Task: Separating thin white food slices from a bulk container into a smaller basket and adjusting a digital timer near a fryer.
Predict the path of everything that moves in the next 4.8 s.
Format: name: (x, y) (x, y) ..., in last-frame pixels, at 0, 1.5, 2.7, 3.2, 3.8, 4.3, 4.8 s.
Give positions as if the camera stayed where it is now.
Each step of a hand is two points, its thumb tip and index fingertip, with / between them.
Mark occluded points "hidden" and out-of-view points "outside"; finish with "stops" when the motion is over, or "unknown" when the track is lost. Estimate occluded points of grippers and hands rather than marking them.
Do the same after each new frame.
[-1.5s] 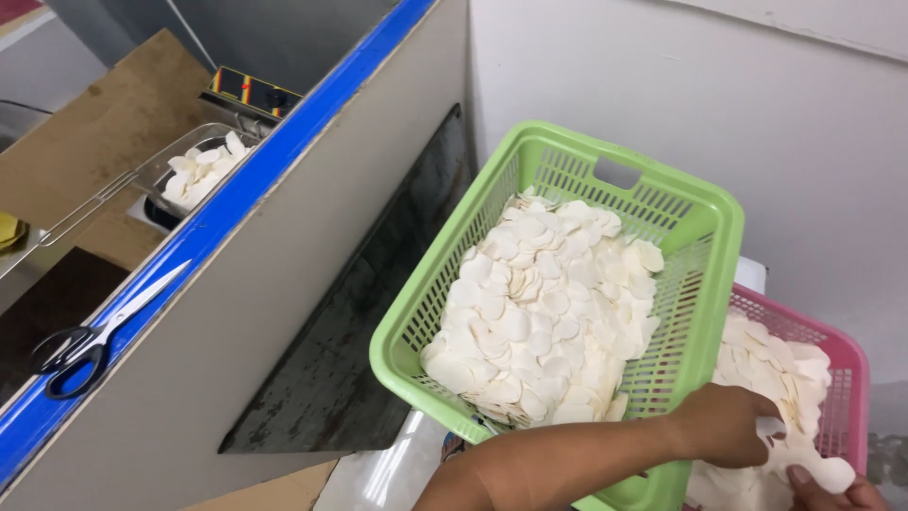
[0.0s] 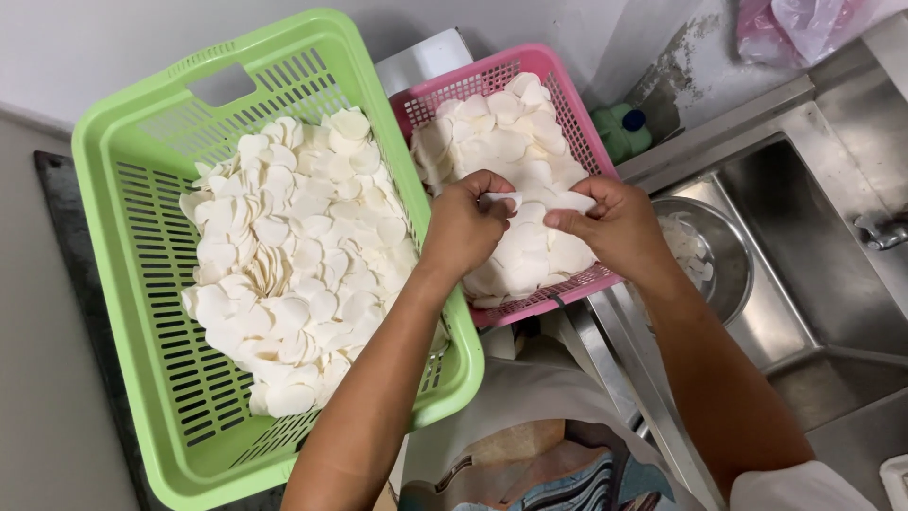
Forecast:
small bunch of thin white slices: (502, 202) (516, 200) (538, 216) (642, 253) hidden hidden hidden
left hand: (507, 204)/(513, 199) (515, 208)/(519, 195) (548, 227)/(532, 213) (632, 261)/(641, 230) (521, 233)/(526, 195) (268, 290)/(266, 264) (316, 308)/(311, 274)
right hand: (551, 215)/(561, 207) (568, 219)/(558, 219) (694, 221)/(691, 223) (653, 250)/(657, 233) (668, 213)/(667, 214) (546, 199)/(540, 194) (477, 205)/(465, 195)

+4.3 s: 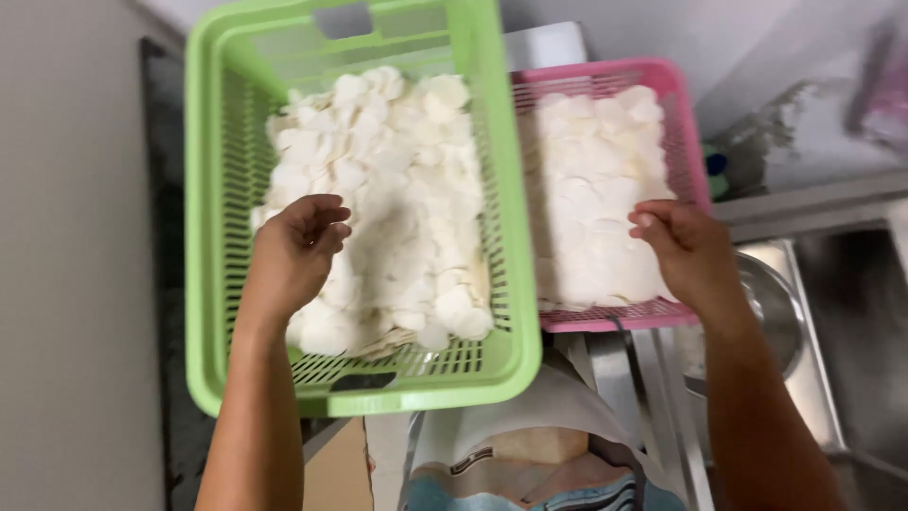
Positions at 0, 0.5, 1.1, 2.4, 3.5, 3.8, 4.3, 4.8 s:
small bunch of thin white slices: hidden hidden (387, 260) (397, 239) hidden hidden hidden hidden
left hand: (343, 230)/(347, 205) (372, 261)/(376, 226) (381, 273)/(388, 251) (395, 245)/(395, 233) (357, 239)/(366, 226) (342, 232)/(338, 216) (377, 330)/(383, 301) (293, 267)/(304, 235)
right hand: (639, 218)/(632, 211) (572, 204)/(563, 191) (574, 247)/(576, 221) (442, 254)/(442, 236) (777, 329)/(776, 329) (764, 325)/(769, 337) (512, 280)/(507, 257) (347, 253)/(339, 234)

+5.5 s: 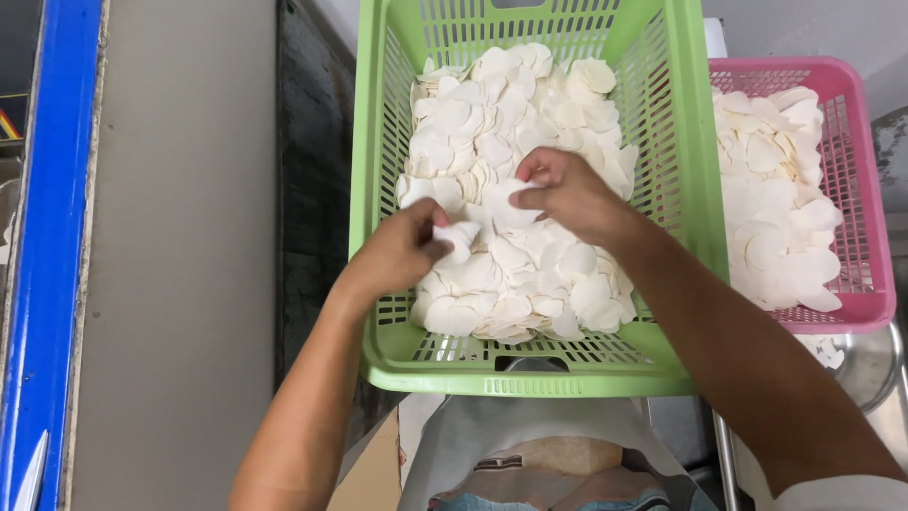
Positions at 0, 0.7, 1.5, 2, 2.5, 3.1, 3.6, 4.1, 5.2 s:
small bunch of thin white slices: (457, 238) (608, 192) (787, 185) (792, 181) (782, 176) (771, 198) hidden hidden hidden
thin round white slice: hidden hidden hidden (838, 187) (881, 193) (855, 218) hidden hidden hidden
left hand: (443, 253)/(446, 235) (624, 191)/(594, 159) (807, 194)/(776, 164) (806, 177)/(796, 180) (808, 187)/(789, 186) (769, 206)/(752, 214) (693, 176)/(688, 160) (462, 182)/(461, 158) (578, 219)/(580, 163)
right hand: (510, 201)/(511, 178) (662, 198)/(665, 173) (847, 191)/(859, 162) (838, 187)/(837, 177) (854, 191)/(862, 183) (851, 214)/(842, 209) (839, 244)/(849, 225) (822, 285)/(831, 269) (610, 229)/(608, 178)

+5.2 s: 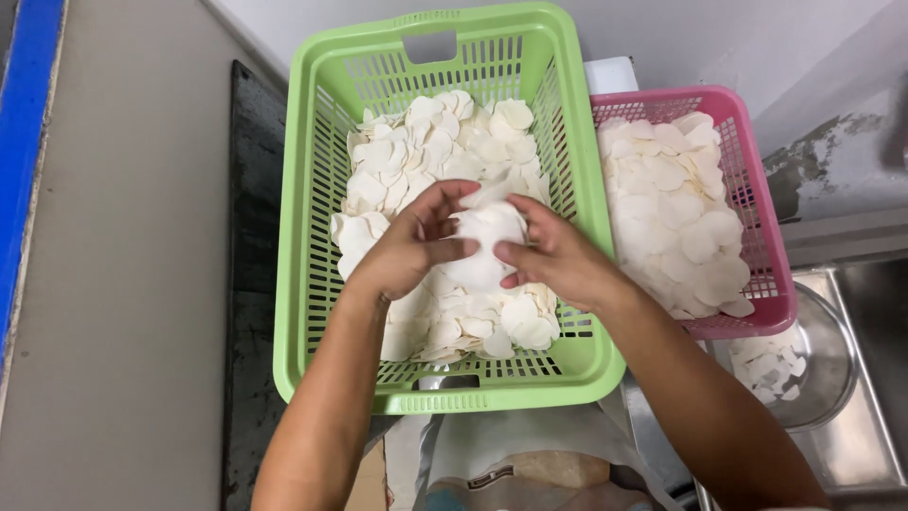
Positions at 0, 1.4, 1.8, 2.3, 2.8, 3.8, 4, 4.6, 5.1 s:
small bunch of thin white slices: (484, 238) (467, 230) (471, 228) (489, 222) (649, 194) hidden hidden hidden hidden
thin round white slice: hidden hidden hidden (547, 233) (766, 226) hidden hidden hidden hidden
left hand: (474, 241)/(474, 191) (463, 236)/(461, 210) (474, 235)/(466, 213) (504, 229)/(503, 205) (674, 216)/(647, 190) (674, 234)/(683, 191) (669, 225)/(674, 189) (501, 300)/(505, 263) (510, 317)/(521, 272)
right hand: (502, 249)/(506, 203) (499, 245)/(489, 221) (496, 250)/(490, 223) (559, 226)/(561, 197) (722, 229)/(759, 209) (714, 251)/(728, 233) (669, 288)/(675, 282) (693, 279)/(693, 285) (820, 346)/(838, 344)

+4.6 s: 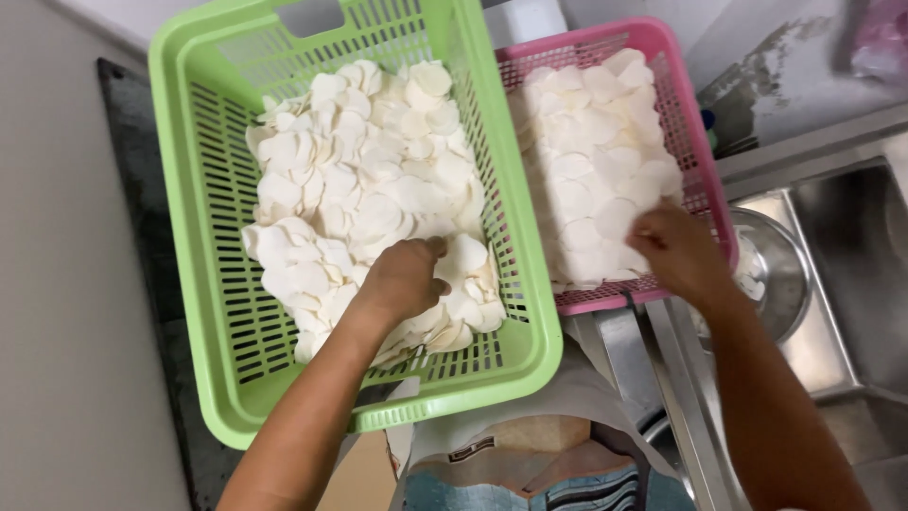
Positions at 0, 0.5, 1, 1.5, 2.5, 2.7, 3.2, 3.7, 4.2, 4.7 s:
thick stack of thin white slices: hidden hidden (470, 287) (447, 243) (564, 182) (576, 193) (576, 189) (600, 194) (552, 182) (528, 160)
left hand: (441, 290)/(441, 248) (455, 303)/(461, 254) (469, 315)/(479, 272) (443, 261)/(450, 231) (563, 199)/(559, 158) (575, 211)/(580, 170) (579, 200)/(574, 167) (609, 209)/(593, 165) (564, 190)/(551, 154) (540, 165)/(515, 135)
right hand: (634, 237)/(635, 243) (765, 284)/(783, 278) (672, 236)/(682, 217) (548, 247)/(535, 223) (665, 168)/(659, 144) (608, 184)/(622, 154) (773, 220)/(786, 220) (723, 205)/(729, 193) (657, 178)/(675, 161) (592, 180)/(594, 160)

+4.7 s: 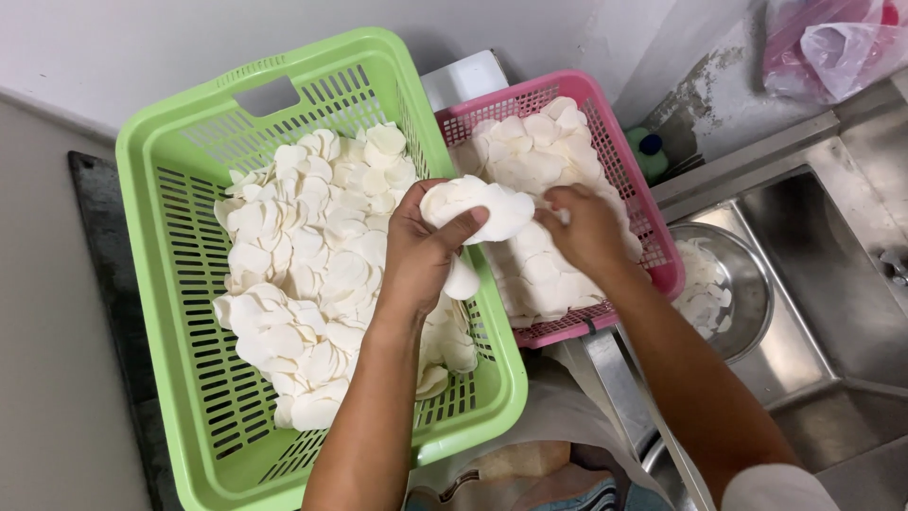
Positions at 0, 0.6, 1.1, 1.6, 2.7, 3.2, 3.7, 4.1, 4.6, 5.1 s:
thick stack of thin white slices: (474, 210) (456, 206) (471, 215) (527, 235) (558, 236) (544, 233) (541, 225) (552, 223) (572, 237) (589, 252)
thin round white slice: hidden hidden hidden hidden hidden (599, 238) (638, 227) hidden hidden hidden
left hand: (485, 214)/(460, 188) (464, 202)/(440, 183) (479, 215)/(456, 195) (547, 243)/(520, 207) (580, 247)/(550, 215) (572, 246)/(543, 212) (570, 236)/(535, 201) (580, 231)/(547, 200) (595, 247)/(572, 218) (598, 264)/(587, 231)
right hand: (545, 216)/(545, 197) (543, 210)/(547, 194) (574, 189)/(562, 191) (593, 262)/(599, 211) (706, 265)/(712, 250) (603, 245)/(604, 233) (645, 230)/(640, 225) (588, 245)/(590, 208) (705, 256)/(709, 246) (653, 252)/(654, 243)

